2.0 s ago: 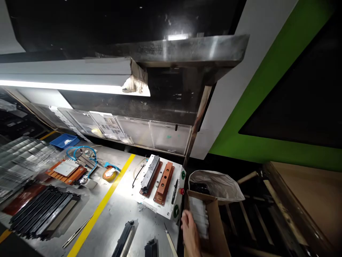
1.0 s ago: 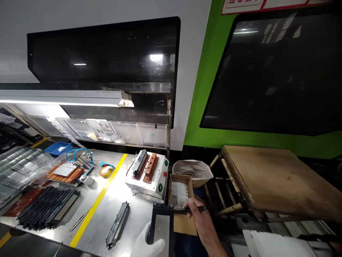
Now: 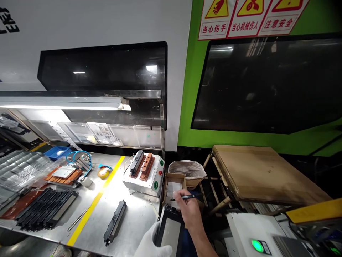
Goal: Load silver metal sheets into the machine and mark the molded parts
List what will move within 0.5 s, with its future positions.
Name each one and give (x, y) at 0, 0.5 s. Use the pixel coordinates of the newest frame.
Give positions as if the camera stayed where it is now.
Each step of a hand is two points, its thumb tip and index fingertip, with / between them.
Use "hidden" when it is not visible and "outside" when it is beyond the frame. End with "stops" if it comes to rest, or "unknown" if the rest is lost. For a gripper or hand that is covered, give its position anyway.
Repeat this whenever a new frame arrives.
black marker pen: (184, 198) outside
black rectangular molded frame: (170, 233) (154, 212)
left hand: (167, 249)/(170, 227) (152, 207)/(147, 199)
right hand: (175, 193)/(175, 200) (191, 246)/(189, 253)

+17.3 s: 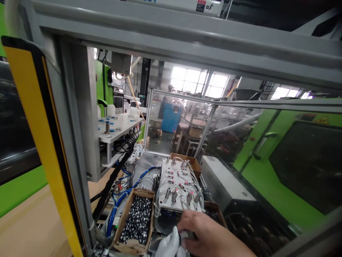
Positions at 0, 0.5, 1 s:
right hand: (188, 242)/(179, 239) (188, 192)/(185, 195) (187, 194)/(184, 196)

